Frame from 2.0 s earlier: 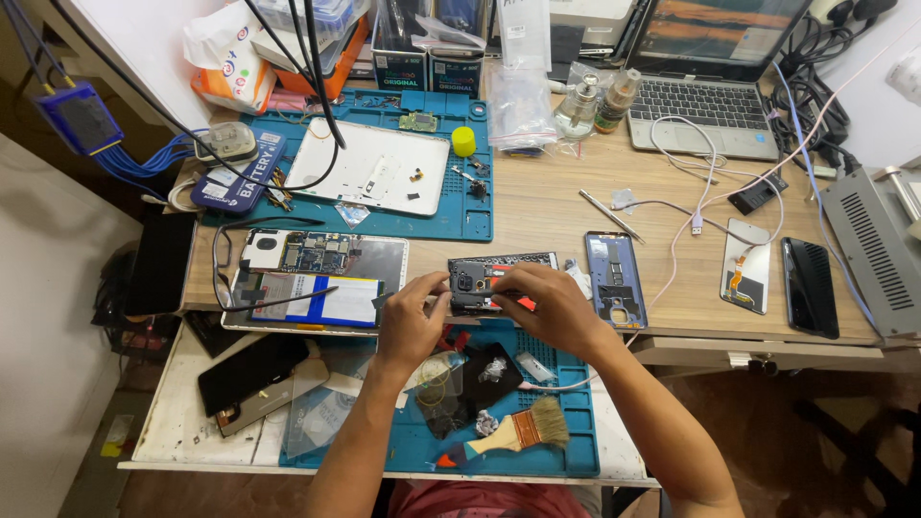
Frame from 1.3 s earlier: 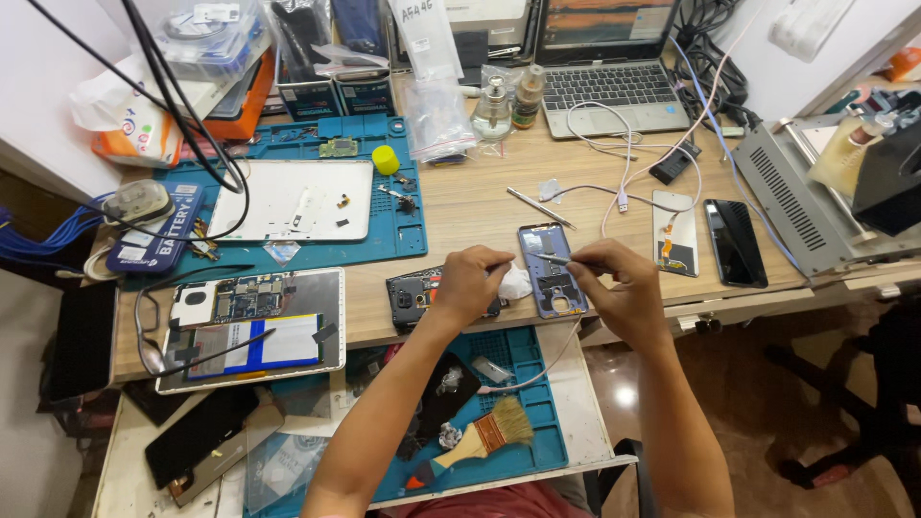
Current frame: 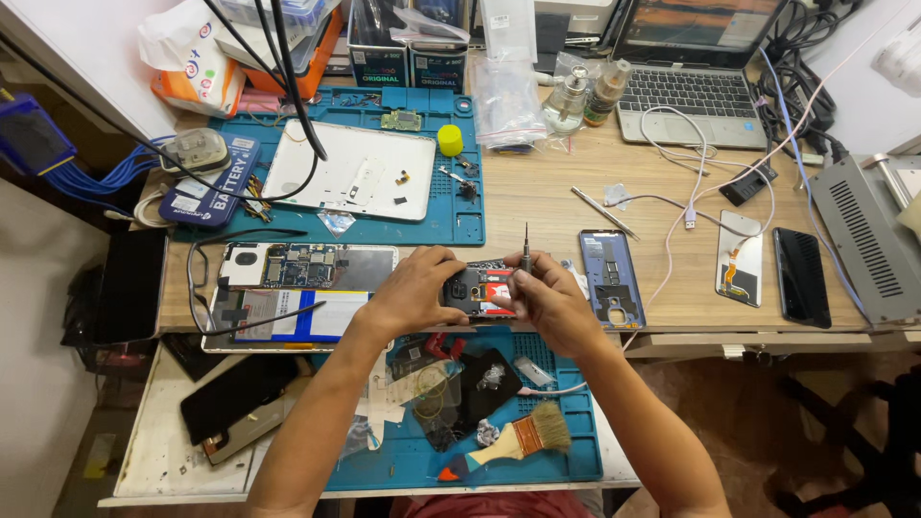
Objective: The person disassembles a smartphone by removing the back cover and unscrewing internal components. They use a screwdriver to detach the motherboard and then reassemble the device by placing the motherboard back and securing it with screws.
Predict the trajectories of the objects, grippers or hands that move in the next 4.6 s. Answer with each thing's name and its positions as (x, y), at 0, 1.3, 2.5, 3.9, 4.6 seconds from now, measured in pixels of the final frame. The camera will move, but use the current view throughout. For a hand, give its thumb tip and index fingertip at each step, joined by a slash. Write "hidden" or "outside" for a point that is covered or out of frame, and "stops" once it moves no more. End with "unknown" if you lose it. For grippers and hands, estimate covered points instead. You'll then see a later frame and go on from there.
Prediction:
precision screwdriver with red cap: (527, 258) (519, 231) (520, 241) hidden (496, 263)
right hand: (520, 282)/(509, 269) (512, 246)/(503, 238) (513, 260)/(508, 250) (485, 295)/(494, 296) (491, 278)/(491, 285)

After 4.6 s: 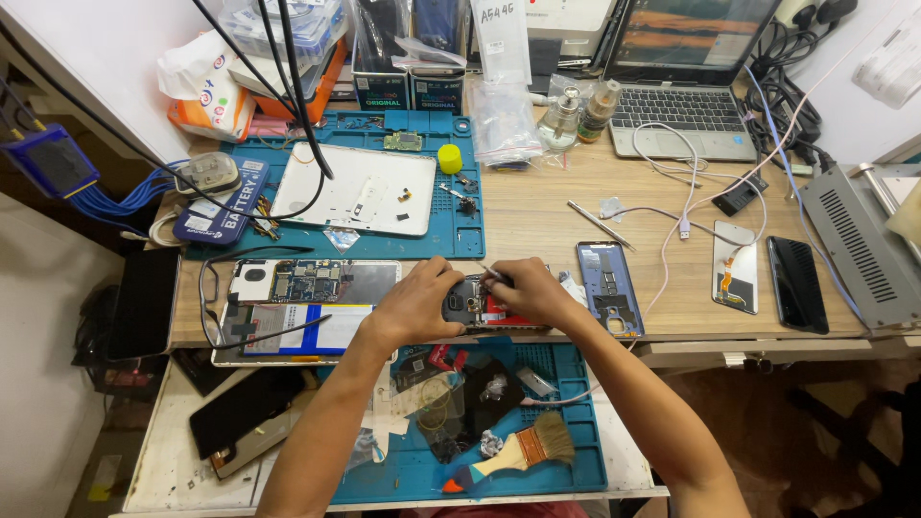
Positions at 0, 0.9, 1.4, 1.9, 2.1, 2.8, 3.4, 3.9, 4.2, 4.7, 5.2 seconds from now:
black motherboard cover with camera lenses: (460, 302) (459, 304) (460, 303) (459, 303) (458, 303) (476, 300) (590, 296) (632, 271) (618, 269) (614, 272) (621, 266)
precision screwdriver with red cap: (497, 275) (529, 300) (532, 305) (534, 306) (538, 308) (538, 302) (678, 312) (666, 272) (667, 267) (674, 291) (674, 287)
left hand: (461, 337)/(461, 289) (462, 336)/(460, 291) (464, 336)/(460, 289) (460, 335)/(460, 288) (459, 336)/(458, 289) (480, 339)/(485, 283) (588, 333)/(601, 267) (654, 259)/(631, 283) (621, 255)/(615, 261) (618, 255)/(612, 258) (618, 258)/(619, 262)
right hand: (491, 290)/(492, 297) (541, 284)/(523, 283) (542, 292)/(524, 290) (548, 291)/(531, 290) (551, 292)/(534, 290) (549, 307)/(540, 300) (645, 313)/(643, 303) (641, 278)/(638, 270) (645, 273)/(647, 257) (659, 293)/(650, 281) (650, 292)/(645, 281)

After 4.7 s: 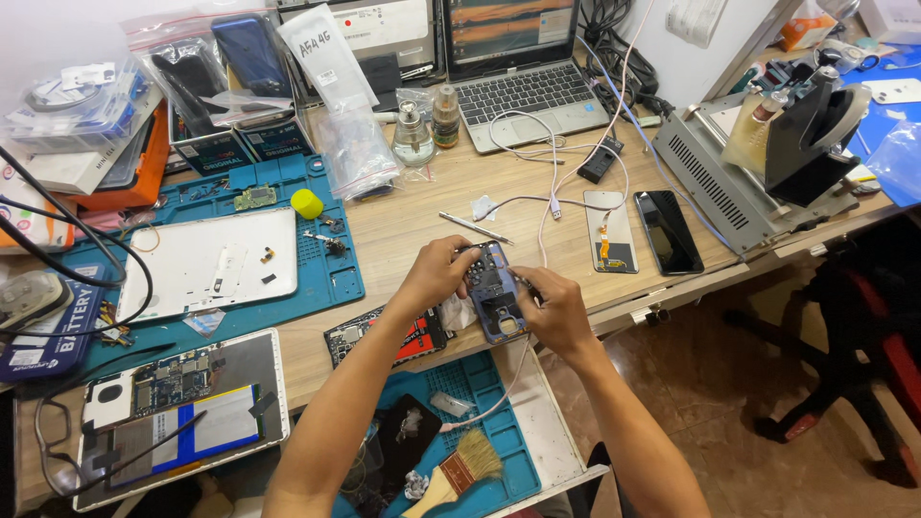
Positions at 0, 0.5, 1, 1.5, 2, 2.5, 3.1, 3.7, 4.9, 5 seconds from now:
opened smartphone with red battery: (387, 340) (387, 340) (387, 340) (387, 340) (387, 340) (378, 354) (375, 377) (391, 387) (400, 404) (398, 403)
precision screwdriver with red cap: (528, 286) (534, 279) (536, 270) (532, 271) (513, 264) (453, 267) (390, 271) (399, 277) stops
left hand: (479, 261)/(480, 263) (477, 265)/(482, 267) (478, 291)/(482, 265) (455, 284)/(467, 255) (328, 335)/(344, 312) (401, 410)/(399, 391) (391, 408)/(389, 398) (394, 426)/(386, 390) (396, 424)/(399, 402) (389, 417)/(399, 398)
right hand: (519, 290)/(507, 281) (517, 289)/(510, 280) (509, 283)/(507, 275) (503, 282)/(503, 273) (494, 274)/(495, 266) (409, 336)/(406, 324) (417, 279)/(401, 275) (419, 393)/(414, 351) (426, 412)/(425, 369) (424, 412)/(422, 372)

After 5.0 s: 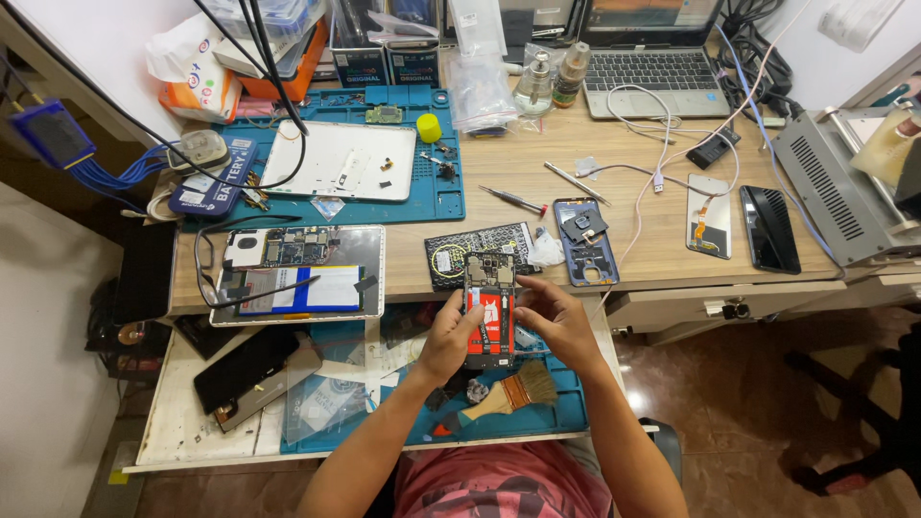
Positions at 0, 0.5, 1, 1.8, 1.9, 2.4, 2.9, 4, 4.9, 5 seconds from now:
opened smartphone with red battery: (489, 309) (498, 310) (500, 311) (502, 315) (502, 316) (502, 316) (506, 322) (482, 304) stops
left hand: (487, 312)/(495, 302) (494, 329)/(499, 316) (499, 330)/(503, 320) (502, 333)/(504, 319) (500, 333)/(504, 319) (501, 339)/(504, 325) (505, 346)/(509, 330) (458, 309)/(474, 293) stops
right hand: (513, 320)/(518, 286) (513, 308)/(499, 299) (515, 307)/(501, 299) (522, 304)/(515, 296) (516, 310)/(504, 304) (510, 311)/(496, 303) (519, 307)/(508, 309) (528, 312)/(520, 305) (511, 322)/(509, 305) (510, 323)/(510, 306)

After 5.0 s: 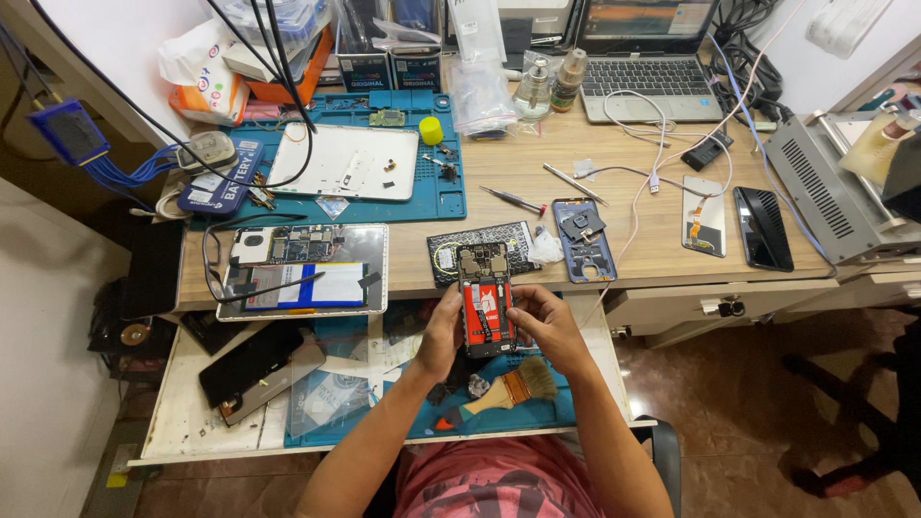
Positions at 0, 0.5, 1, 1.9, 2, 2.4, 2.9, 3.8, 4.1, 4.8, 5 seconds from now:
opened smartphone with red battery: (486, 299) (488, 300) (489, 300) (499, 320) (502, 323) (505, 321) (506, 323) (499, 322) stops
left hand: (461, 303)/(481, 287) (476, 322)/(483, 291) (495, 323)/(491, 290) (508, 331)/(509, 309) (508, 333)/(511, 313) (507, 337)/(510, 315) (510, 339)/(513, 317) (504, 330)/(506, 308) stops
right hand: (510, 318)/(509, 302) (512, 319)/(512, 304) (511, 320)/(509, 304) (519, 300)/(534, 254) (507, 306)/(512, 259) (501, 311)/(494, 273) (499, 312)/(494, 275) (515, 284)/(503, 259) (509, 303)/(503, 267) (500, 306)/(500, 270) (500, 308)/(501, 273)

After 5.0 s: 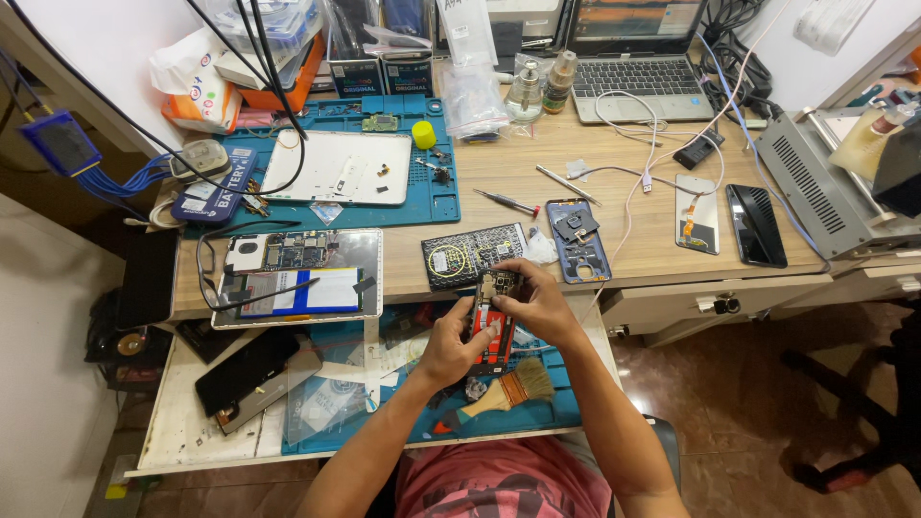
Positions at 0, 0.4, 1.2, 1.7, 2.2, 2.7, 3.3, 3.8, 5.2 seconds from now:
opened smartphone with red battery: (494, 321) (486, 321) (489, 320) (467, 297) (461, 295) (444, 299) (440, 299) (453, 309) (450, 311)
precision screwdriver with red cap: (507, 201) (507, 201) (507, 201) (507, 201) (507, 201) (507, 201) (503, 158) (527, 256) (510, 280)
left hand: (499, 335)/(503, 311) (492, 331)/(495, 307) (488, 332)/(492, 306) (465, 307)/(461, 286) (438, 284)/(448, 263) (430, 276)/(435, 241) (432, 277)/(435, 248) (446, 286)/(449, 259) (445, 287)/(440, 278)
right hand: (496, 311)/(496, 276) (491, 309)/(489, 274) (492, 308)/(488, 276) (479, 308)/(493, 265) (463, 354)/(465, 286) (493, 290)/(481, 282) (508, 181)/(500, 154) (519, 271)/(507, 254) (485, 293)/(494, 284)

